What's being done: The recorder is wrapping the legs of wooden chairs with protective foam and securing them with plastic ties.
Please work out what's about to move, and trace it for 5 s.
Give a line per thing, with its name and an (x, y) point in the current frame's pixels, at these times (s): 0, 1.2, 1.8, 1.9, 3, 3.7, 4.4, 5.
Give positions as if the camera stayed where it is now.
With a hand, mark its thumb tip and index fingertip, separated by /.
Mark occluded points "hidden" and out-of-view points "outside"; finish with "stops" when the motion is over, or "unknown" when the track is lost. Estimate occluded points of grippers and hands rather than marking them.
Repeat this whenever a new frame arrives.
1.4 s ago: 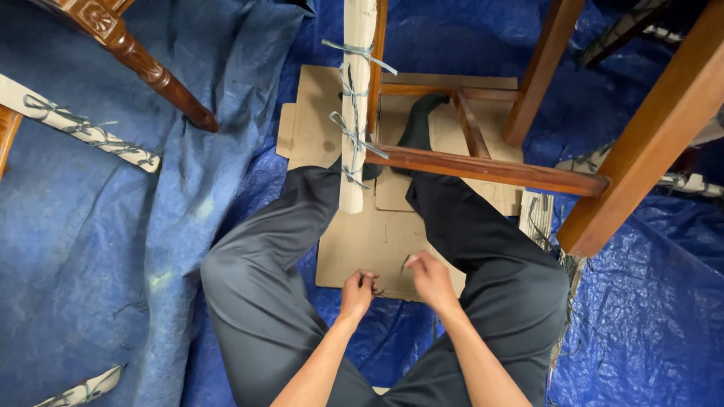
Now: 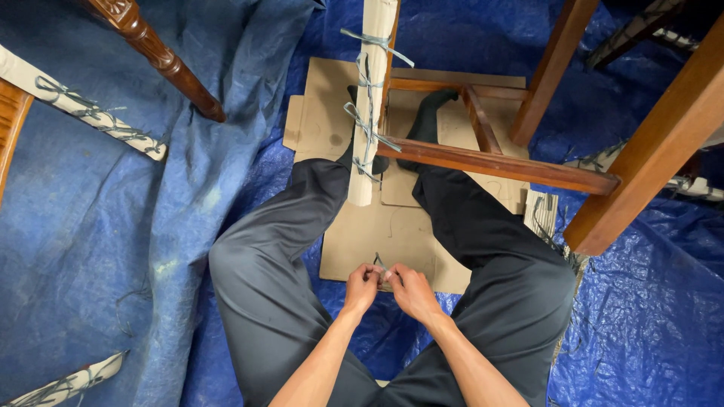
blue-grey plastic tie: (379, 267) (382, 264) (387, 266) (389, 265) (566, 364) (584, 372) hidden hidden
bundle of blue-grey plastic ties: (562, 249) (562, 249) (562, 249) (562, 249) (562, 249) (562, 249) (629, 306) (615, 296)
left hand: (377, 272)/(381, 270) (377, 271)/(381, 269) (381, 268)/(385, 269) (381, 267)/(385, 268) (377, 279)/(376, 280) (385, 291)/(384, 294) (389, 290)/(389, 293) (391, 290)/(390, 292)
right hand: (391, 273)/(389, 275) (392, 271)/(392, 273) (400, 270)/(397, 271) (400, 269)/(398, 271) (624, 346)/(625, 335) (579, 365)/(578, 368) (569, 358)/(574, 360) (531, 340)/(536, 338)

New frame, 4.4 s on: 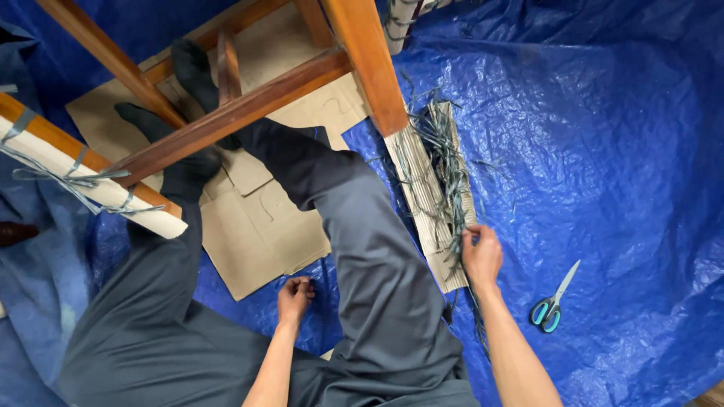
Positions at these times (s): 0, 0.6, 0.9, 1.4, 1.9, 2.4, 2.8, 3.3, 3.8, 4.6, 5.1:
blue-grey plastic tie: hidden hidden hidden (524, 195) (587, 199) hidden hidden hidden hidden outside (265, 145)
off-white protective wrap strip: (457, 167) (457, 167) (450, 164) (490, 212) (531, 242) (307, 44) (182, 103) (214, 125) (207, 129) (216, 122) (212, 124)
bundle of blue-grey plastic ties: (450, 175) (424, 182) (400, 176) stops
left hand: (306, 278)/(309, 279) (306, 277)/(309, 278) (307, 276)/(311, 277) (306, 273)/(310, 273) (429, 337)/(416, 305) unknown
right hand: (467, 231)/(473, 229) (425, 243)/(430, 237) (462, 225)/(468, 221) (521, 239)/(525, 228) (576, 250)/(584, 238) (474, 170)/(492, 78) (296, 107)/(303, 91) (259, 76)/(264, 65) (259, 67)/(255, 55) outside (250, 121)/(224, 70)

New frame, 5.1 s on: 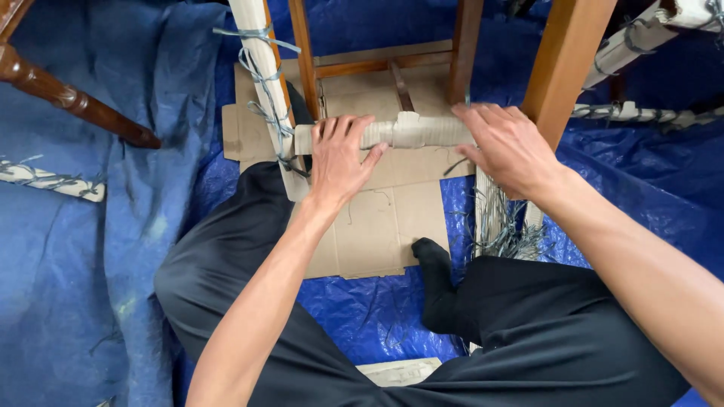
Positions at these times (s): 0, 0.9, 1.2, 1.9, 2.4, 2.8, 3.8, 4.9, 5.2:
blue-grey plastic tie: (456, 166) (408, 201) (400, 181) (367, 181) (366, 185) (370, 183) (387, 141) (374, 136) (376, 133)
left hand: (385, 148)/(369, 119) (388, 148)/(377, 124) (388, 150)/(374, 126) (381, 120)/(368, 130) (375, 121)/(371, 122) (378, 120)/(373, 121) (383, 137)/(383, 127) (369, 120)/(365, 124) (372, 149)/(370, 153)
right hand: (456, 144)/(462, 103) (404, 236)/(401, 220) (405, 197)/(411, 187) (376, 151)/(377, 142) (372, 151)/(374, 149) (372, 151)/(370, 152) (385, 89)/(382, 101) (377, 164)/(369, 172) (375, 186)/(375, 183)

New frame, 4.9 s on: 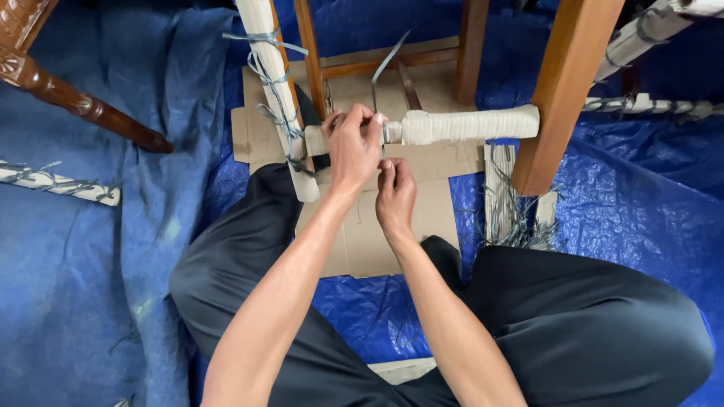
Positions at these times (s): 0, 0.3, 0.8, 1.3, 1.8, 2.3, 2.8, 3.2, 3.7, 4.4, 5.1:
blue-grey plastic tie: (384, 133) (386, 131) (388, 135) (383, 147) (390, 137) (393, 137) (380, 136) (398, 116) (387, 137) (391, 131) (388, 131)
left hand: (379, 117)/(375, 122) (383, 146)/(381, 150) (386, 158)/(385, 157) (384, 156)/(389, 156) (387, 176)/(392, 173) (388, 175)/(393, 178) (383, 126)/(378, 128) (353, 109)/(367, 102) (376, 130)/(382, 123) (379, 163)/(375, 166) (380, 165)/(377, 168)
right hand: (387, 161)/(379, 169) (385, 183)/(385, 180) (402, 176)/(408, 174) (400, 147)/(388, 137) (393, 111)/(397, 103) (392, 107)/(400, 107) (389, 134)/(386, 130) (392, 126)/(392, 135) (401, 130)/(392, 122) (409, 103)/(418, 100) (396, 117)/(412, 123)

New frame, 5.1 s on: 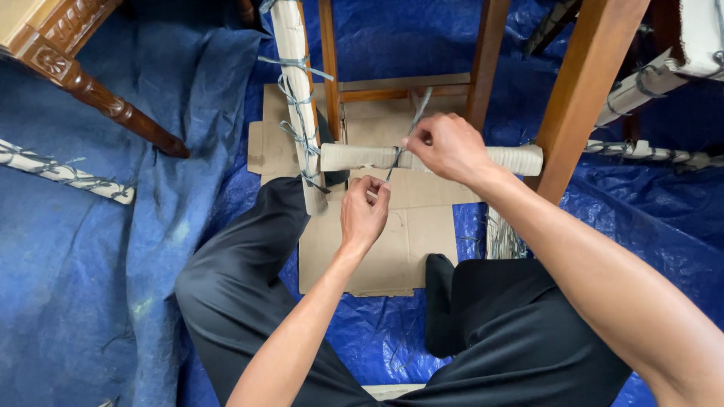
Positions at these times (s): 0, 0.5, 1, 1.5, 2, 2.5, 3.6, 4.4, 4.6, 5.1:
blue-grey plastic tie: (397, 155) (396, 154) (401, 139) (393, 145) (396, 153) (400, 158) (407, 150) stops
bundle of blue-grey plastic ties: (507, 243) (507, 243) (507, 243) (507, 243) (507, 243) (507, 243) (507, 243) (507, 243) (576, 284) (596, 259)
left hand: (386, 186)/(383, 189) (386, 196)/(383, 197) (399, 131)/(391, 133) (378, 120)/(385, 121) (396, 154)/(392, 140) (385, 146)/(392, 139) (376, 211)/(370, 188) (386, 316)/(389, 296) (384, 319)/(384, 301) (378, 318)/(372, 309)
right hand: (405, 143)/(420, 149) (396, 136)/(404, 137) (397, 143)/(399, 141) (397, 144)/(396, 152) (399, 153)/(400, 148) (397, 151)/(404, 140) (465, 132)/(472, 93) (518, 304)/(513, 299) (542, 308)/(540, 305) (528, 272)/(525, 267)

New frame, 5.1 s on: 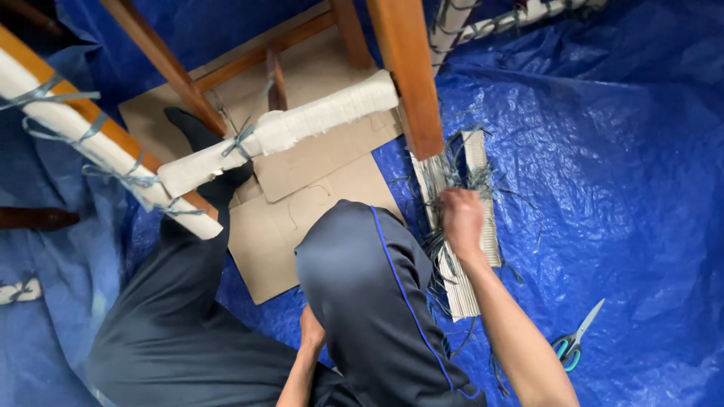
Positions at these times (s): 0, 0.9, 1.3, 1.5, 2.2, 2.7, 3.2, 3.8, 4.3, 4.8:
bundle of blue-grey plastic ties: (458, 192) hidden (195, 332) (230, 300) (276, 228) (423, 205) (343, 234) stops
blue-grey plastic tie: hidden hidden hidden hidden (197, 235) (119, 273) (210, 200) (250, 195) (234, 202) (222, 174)
left hand: (331, 302)/(325, 294) (314, 226)/(369, 207) (220, 227)/(242, 193) (220, 229)/(241, 203) (212, 220)/(254, 199) (144, 253)/(181, 230) (211, 202)/(209, 193) (217, 181)/(201, 158) (217, 179)/(201, 153) (207, 146)/(205, 149)
right hand: (443, 203)/(439, 199) (469, 222)/(421, 257) (366, 249)/(345, 243) (366, 224)/(316, 181) (325, 216)/(339, 232) (432, 202)/(441, 188) (253, 207)/(256, 213) (271, 184)/(266, 196) (232, 176)/(232, 177) (225, 176)/(226, 178)

